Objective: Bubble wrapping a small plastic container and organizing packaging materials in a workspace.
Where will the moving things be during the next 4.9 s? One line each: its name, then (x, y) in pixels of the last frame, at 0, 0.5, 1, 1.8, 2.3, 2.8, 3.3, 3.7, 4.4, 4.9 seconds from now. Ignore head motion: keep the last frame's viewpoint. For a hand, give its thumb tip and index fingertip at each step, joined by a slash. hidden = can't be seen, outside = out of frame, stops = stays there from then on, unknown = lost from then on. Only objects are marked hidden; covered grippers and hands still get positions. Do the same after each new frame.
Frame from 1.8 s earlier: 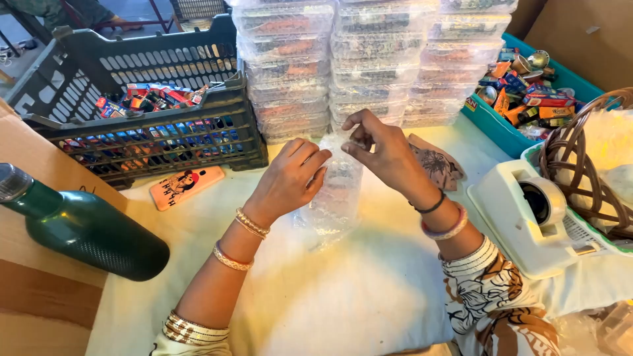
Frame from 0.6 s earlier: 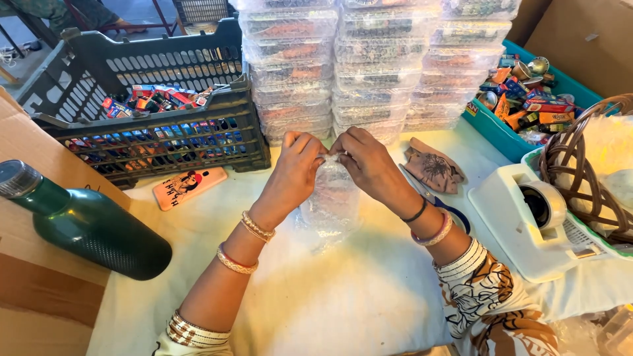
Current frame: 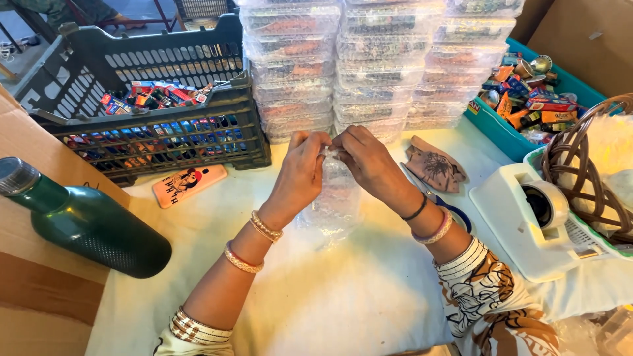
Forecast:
left hand: (319, 158)/(328, 140) (320, 157)/(325, 145) (320, 157)/(323, 153) (323, 171)/(327, 145) (322, 172)/(325, 163) (323, 169)/(326, 149) (321, 159)/(321, 152) (314, 160)/(318, 152) (324, 177)/(327, 155) (318, 172)/(327, 159)
right hand: (338, 157)/(339, 147) (337, 156)/(337, 145) (337, 156)/(342, 149) (336, 159)/(336, 149) (340, 176)/(335, 166) (335, 169)/(334, 148) (334, 161)/(334, 149) (335, 158)/(335, 150) (336, 173)/(336, 154) (341, 170)/(335, 156)

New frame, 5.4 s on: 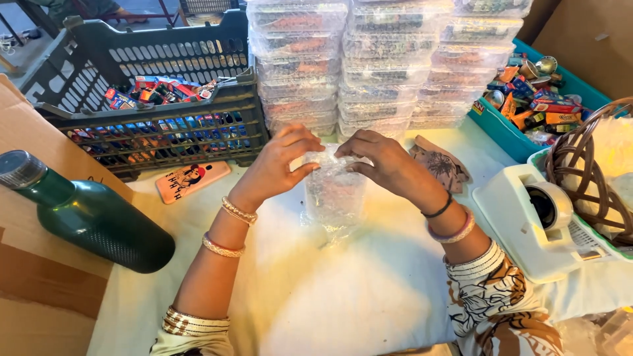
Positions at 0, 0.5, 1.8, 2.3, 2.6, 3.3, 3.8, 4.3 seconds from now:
bubble-wrapped plastic container: (334, 191) (335, 191) (339, 184) (339, 177) stops
left hand: (319, 169)/(321, 150) (322, 170)/(319, 163) (330, 165)/(329, 152) (331, 162)/(336, 145) (326, 162)/(338, 144) (326, 158)/(335, 140) (326, 161)/(338, 148) (325, 164)/(338, 150)
right hand: (348, 172)/(339, 155) (347, 169)/(342, 156) (359, 168)/(346, 145) (349, 160)/(343, 140) (350, 158)/(345, 144) (346, 156)/(344, 140) (349, 159)/(348, 146) (362, 160)/(347, 144)

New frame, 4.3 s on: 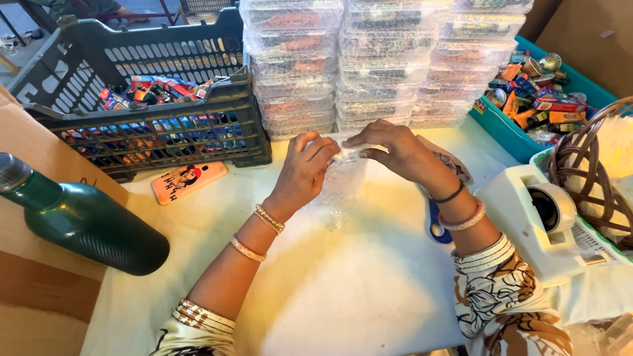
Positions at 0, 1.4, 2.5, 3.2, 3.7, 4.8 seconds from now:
left hand: (324, 164)/(336, 150) (329, 157)/(333, 145) (336, 153)/(328, 146) (340, 159)/(327, 130) (340, 159)/(329, 126) (341, 160)/(332, 132)
right hand: (361, 159)/(346, 143) (346, 155)/(344, 143) (347, 160)/(341, 146) (345, 153)/(336, 130) (348, 162)/(338, 130) (354, 157)/(347, 134)

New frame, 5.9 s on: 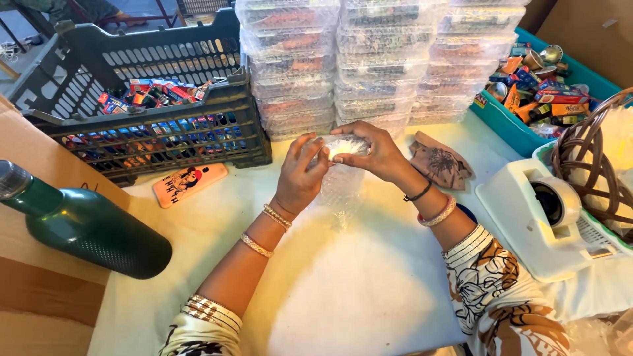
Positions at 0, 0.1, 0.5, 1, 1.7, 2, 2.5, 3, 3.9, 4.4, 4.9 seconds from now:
strip of clear tape: hidden hidden hidden hidden hidden hidden hidden hidden (565, 239) (573, 236) (606, 233)
left hand: (329, 162)/(327, 151) (331, 162)/(328, 148) (329, 150)/(321, 135) (336, 160)/(317, 140) (333, 162)/(319, 138) (334, 166)/(330, 135) (336, 168)/(335, 156) (329, 160)/(329, 146) (333, 160)/(333, 149) stops
right hand: (336, 163)/(335, 134) (337, 162)/(335, 134) (338, 163)/(336, 135) (341, 164)/(338, 135) (341, 165)/(338, 136) (340, 168)/(337, 136) (343, 166)/(337, 136) (355, 165)/(353, 117) (587, 232)/(585, 230) (596, 230)/(600, 230) (613, 250)/outside

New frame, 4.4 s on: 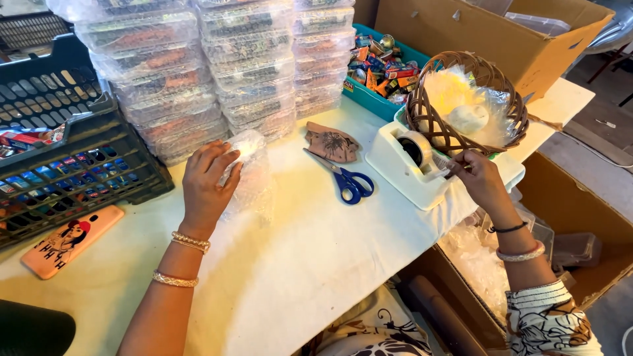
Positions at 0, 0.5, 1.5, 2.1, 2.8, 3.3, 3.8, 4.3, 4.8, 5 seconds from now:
strip of clear tape: (439, 174) (457, 165) (299, 176) (245, 161) hidden hidden hidden hidden hidden hidden
left hand: (238, 165)/(235, 154) (237, 164)/(235, 154) (241, 164)/(236, 154) (238, 166)/(237, 154) (242, 165)/(239, 158) (244, 165)/(236, 154) (242, 166)/(232, 137) (237, 163)/(226, 133) stops
right hand: (450, 164)/(453, 164) (464, 176)/(473, 160) (303, 181)/(306, 177) (249, 162)/(256, 160) (251, 167)/(234, 134) (245, 163)/(234, 139) (248, 169)/(234, 136) (247, 166)/(240, 129) (251, 170)/(243, 137) (246, 170)/(244, 142)

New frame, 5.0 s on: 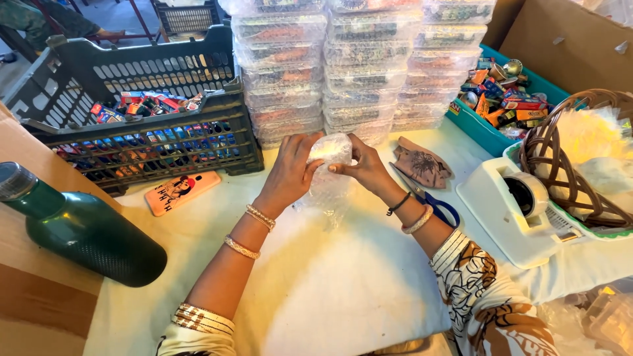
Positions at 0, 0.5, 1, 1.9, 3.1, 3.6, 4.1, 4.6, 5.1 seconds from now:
bubble-wrapped plastic container: (326, 172) (322, 168) (322, 168) (321, 163) (320, 163) (320, 162) (310, 142) (337, 168) (336, 173)
left hand: (321, 162)/(319, 133) (317, 170)/(291, 117) (314, 177)/(301, 141) (314, 187)/(305, 147) (313, 196)/(306, 153) (314, 196)/(305, 153) (317, 180)/(307, 150) (328, 185)/(323, 145) (335, 183)/(322, 152)
right hand: (329, 170)/(333, 143) (328, 175)/(331, 147) (328, 174)/(332, 146) (331, 184)/(333, 150) (333, 191)/(330, 167) (330, 196)/(330, 165) (340, 170)/(341, 143) (344, 170)/(349, 132) (352, 152)/(349, 141)

